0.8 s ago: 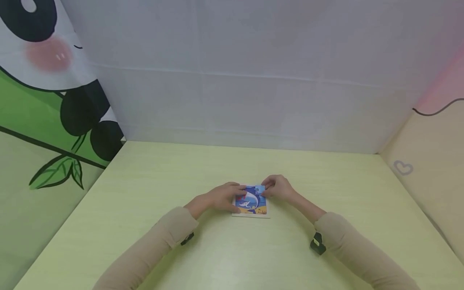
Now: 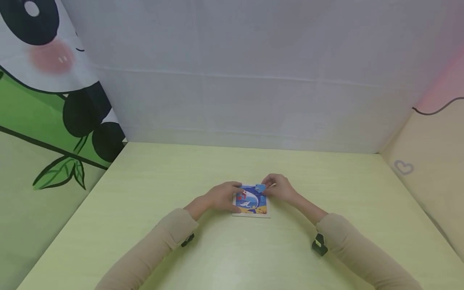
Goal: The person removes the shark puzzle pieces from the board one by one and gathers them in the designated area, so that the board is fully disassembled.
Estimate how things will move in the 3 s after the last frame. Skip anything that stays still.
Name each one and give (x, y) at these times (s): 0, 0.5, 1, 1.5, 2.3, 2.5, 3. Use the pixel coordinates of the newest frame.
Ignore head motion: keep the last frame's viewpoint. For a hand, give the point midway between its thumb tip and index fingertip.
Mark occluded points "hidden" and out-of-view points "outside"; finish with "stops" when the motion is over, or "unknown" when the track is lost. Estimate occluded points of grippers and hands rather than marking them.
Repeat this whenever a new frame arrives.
light blue corner puzzle piece: (260, 188) (263, 186) (282, 179) (286, 182) (285, 184) stops
right hand: (256, 189) (259, 186) (277, 179) (281, 181) (280, 183) stops

